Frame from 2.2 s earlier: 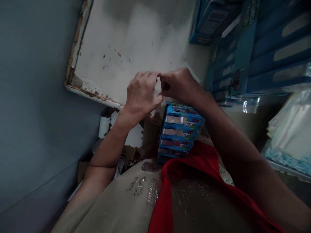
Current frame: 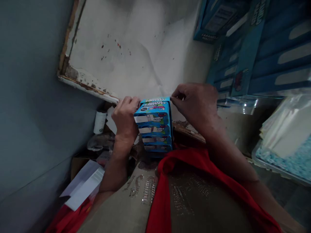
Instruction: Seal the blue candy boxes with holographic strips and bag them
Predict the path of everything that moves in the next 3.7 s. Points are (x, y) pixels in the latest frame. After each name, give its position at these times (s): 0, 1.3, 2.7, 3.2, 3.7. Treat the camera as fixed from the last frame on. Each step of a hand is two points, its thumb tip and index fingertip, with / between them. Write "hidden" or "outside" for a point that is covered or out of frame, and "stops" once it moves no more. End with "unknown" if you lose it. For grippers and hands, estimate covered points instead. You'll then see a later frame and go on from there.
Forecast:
stack of blue candy boxes: (155, 127) (155, 127) (155, 127) (155, 127) (165, 128)
clear plastic bag: (146, 74) (162, 46) (165, 42) (172, 66) (171, 64)
left hand: (141, 100)/(140, 107) (147, 91)/(149, 94) (145, 106)/(147, 111) (146, 118)/(149, 116) (147, 118)/(151, 118)
right hand: (176, 95)/(173, 97) (193, 90)/(184, 94) (185, 104)/(179, 108) (184, 112)/(182, 113) (186, 113)/(189, 103)

